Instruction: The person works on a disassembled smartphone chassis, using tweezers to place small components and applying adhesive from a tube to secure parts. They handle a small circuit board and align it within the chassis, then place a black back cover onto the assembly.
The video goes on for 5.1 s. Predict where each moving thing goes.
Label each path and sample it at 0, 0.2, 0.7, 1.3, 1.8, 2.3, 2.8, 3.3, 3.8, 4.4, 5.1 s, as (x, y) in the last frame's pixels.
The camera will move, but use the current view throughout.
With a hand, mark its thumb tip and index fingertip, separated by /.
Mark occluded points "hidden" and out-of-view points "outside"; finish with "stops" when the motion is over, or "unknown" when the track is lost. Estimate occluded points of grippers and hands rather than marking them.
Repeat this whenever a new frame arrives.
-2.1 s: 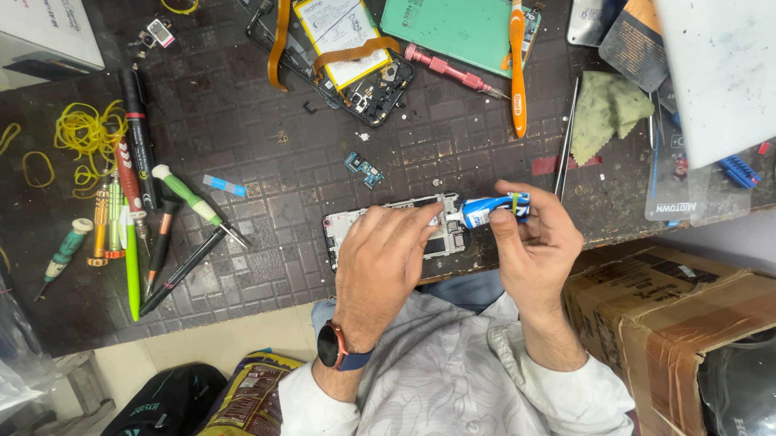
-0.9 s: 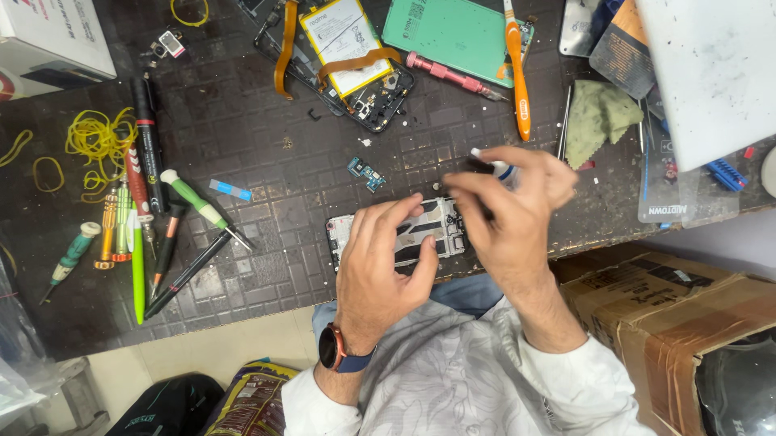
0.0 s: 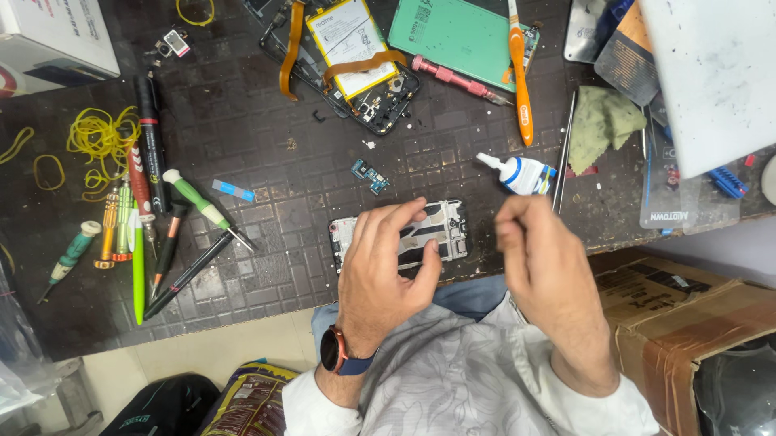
left hand: (428, 244)/(418, 198) (431, 242)/(421, 199) (431, 244)/(424, 209) (430, 243)/(424, 209) (431, 241)/(425, 209) (432, 241)/(425, 207) (432, 242)/(425, 208) (431, 241)/(425, 207) (432, 242)/(425, 208) (433, 241)/(426, 208) (437, 244)/(442, 216)
right hand: (502, 219)/(507, 210) (493, 221)/(502, 211) (484, 199)/(485, 188) (459, 225)/(454, 215) (456, 221)/(457, 206) (457, 219)/(458, 208) (460, 218)/(463, 210) (460, 222)/(465, 210) (464, 216)/(455, 203) (464, 232)/(457, 217) (489, 225)/(484, 219)

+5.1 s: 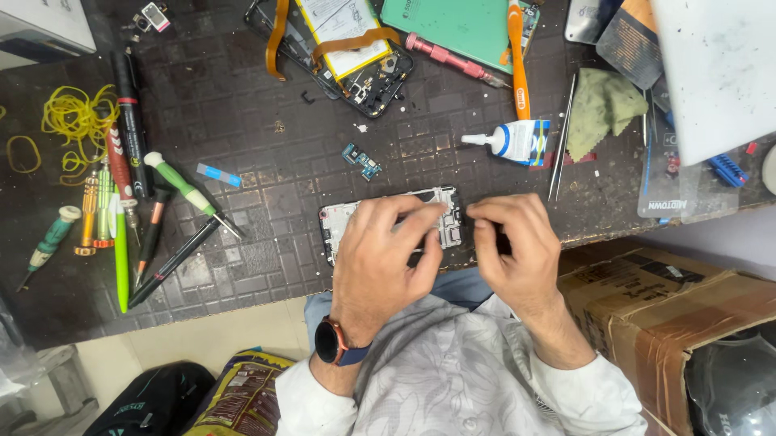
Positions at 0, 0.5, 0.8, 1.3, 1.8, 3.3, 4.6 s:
left hand: (432, 235)/(438, 207) (439, 237)/(447, 218) (438, 233)/(445, 214) (438, 237)/(442, 216) (434, 236)/(440, 212) (427, 235)/(440, 212) (384, 190)/(350, 143)
right hand: (486, 216)/(481, 210) (563, 191)/(562, 187) (559, 192)/(559, 186) (551, 196)/(551, 192) (498, 212)/(506, 205) (498, 213)/(509, 209) (499, 226)/(502, 224)

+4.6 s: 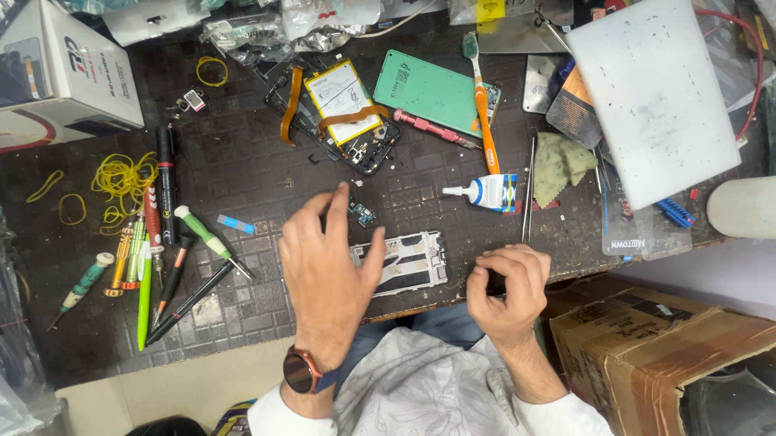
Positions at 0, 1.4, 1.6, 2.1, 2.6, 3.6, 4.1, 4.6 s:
small blue circuit board: (361, 213) (440, 256) stops
left hand: (379, 233)/(351, 194) (444, 240)/(438, 227) (439, 237)/(435, 224) (441, 237)/(436, 226) (442, 240)/(434, 231) (439, 238)/(426, 223) (442, 244)/(428, 227) (443, 242)/(429, 232)
right hand: (482, 263)/(483, 260) (482, 263)/(483, 262) (481, 263)/(482, 262) (479, 263)/(479, 262) (453, 275)/(451, 259) (451, 276)/(445, 258) (453, 276)/(446, 260) (450, 283)/(442, 259)

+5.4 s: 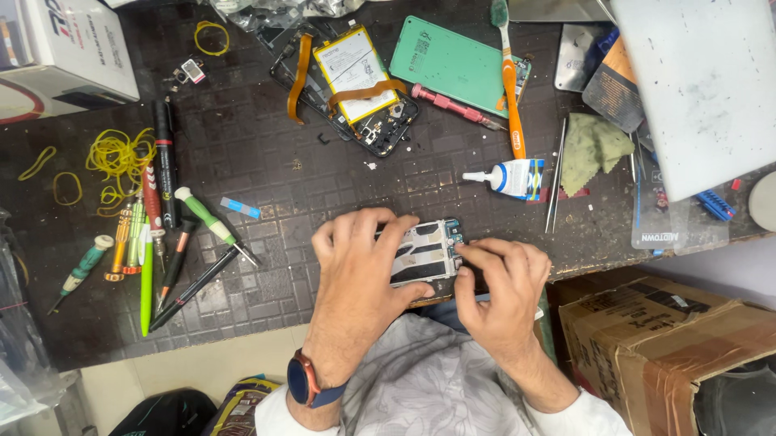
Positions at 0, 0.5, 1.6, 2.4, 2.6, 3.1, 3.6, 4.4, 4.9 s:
silver phone chassis: (400, 256) (433, 260) (495, 356) (532, 391) (512, 356) (451, 290) (404, 319) (413, 331) (411, 278)
small blue circuit board: (455, 237) (462, 224) (496, 310) (530, 323) (540, 327) (534, 265) (495, 310) (494, 311) (502, 324)
left hand: (429, 296)/(412, 220) (463, 288)/(407, 229) (490, 319)/(497, 293) (509, 401)/(506, 363) (495, 373)/(487, 323) (367, 379)/(422, 243) (456, 332)/(468, 275) (462, 341)/(488, 285) (462, 315)/(485, 278)
right hand: (465, 269)/(466, 246) (484, 260)/(490, 233) (515, 310)/(511, 312) (558, 406)/(547, 368) (566, 346)/(554, 333) (530, 294)/(526, 271) (493, 329)/(522, 299) (497, 315)/(511, 294) (512, 327)/(528, 317)

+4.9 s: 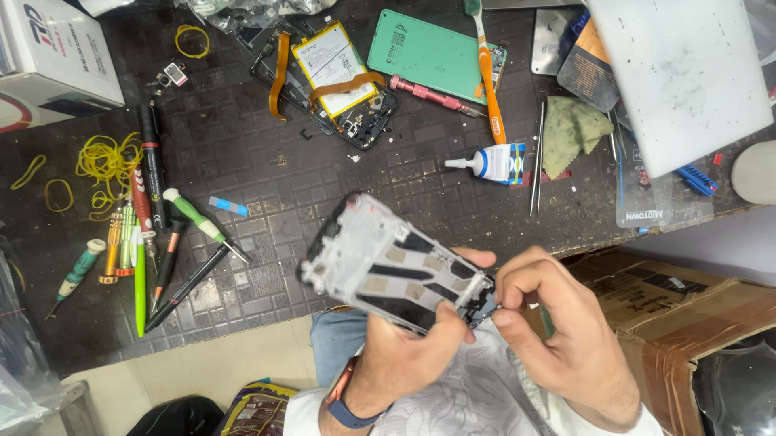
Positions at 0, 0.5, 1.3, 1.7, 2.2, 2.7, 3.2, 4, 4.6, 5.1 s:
silver phone chassis: (396, 269) (365, 217) (420, 205) (404, 219) (408, 212) (411, 208) stops
small blue circuit board: (487, 310) (546, 285) (446, 281) (427, 269) (416, 271) (411, 268) stops
left hand: (448, 303)/(468, 265) (414, 269)/(396, 227) (413, 256)/(409, 230) (403, 270)/(395, 244) (393, 271)/(372, 232) (395, 271)/(394, 246) (401, 281)/(396, 250) stops
right hand: (498, 312)/(511, 301) (558, 268)/(539, 279) (465, 289)/(457, 271) (449, 269)/(442, 257) (441, 276)/(430, 264) (434, 273)/(420, 259) (434, 273)/(419, 260) (430, 274)/(419, 258) (415, 274)/(418, 261) (416, 270)/(417, 258)

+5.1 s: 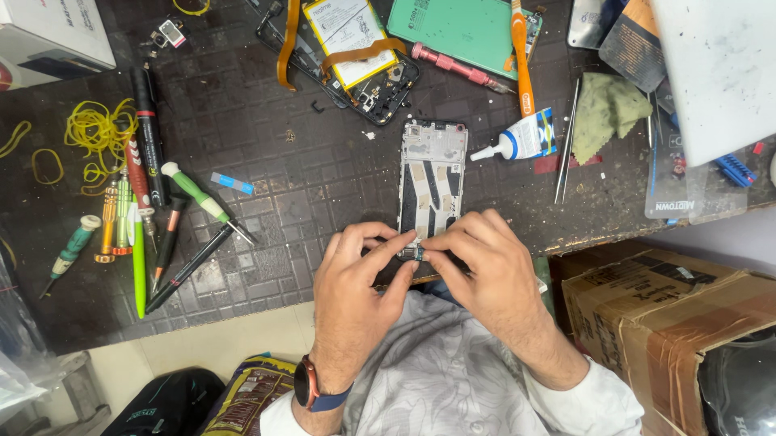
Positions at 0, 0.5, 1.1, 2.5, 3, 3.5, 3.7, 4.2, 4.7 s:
small blue circuit board: (418, 253) (418, 253) (432, 252) (436, 252) (438, 256) (440, 253) (437, 252) hidden hidden
left hand: (413, 266)/(411, 232) (413, 266)/(410, 234) (418, 267)/(418, 239) (419, 267)/(425, 245) stops
right hand: (429, 256)/(431, 244) (433, 272)/(429, 243) (453, 265)/(450, 243) (456, 254)/(457, 243) (461, 276)/(449, 247) (454, 281)/(450, 251) (453, 285)/(446, 253) (455, 280)/(441, 248) (451, 288)/(442, 257)

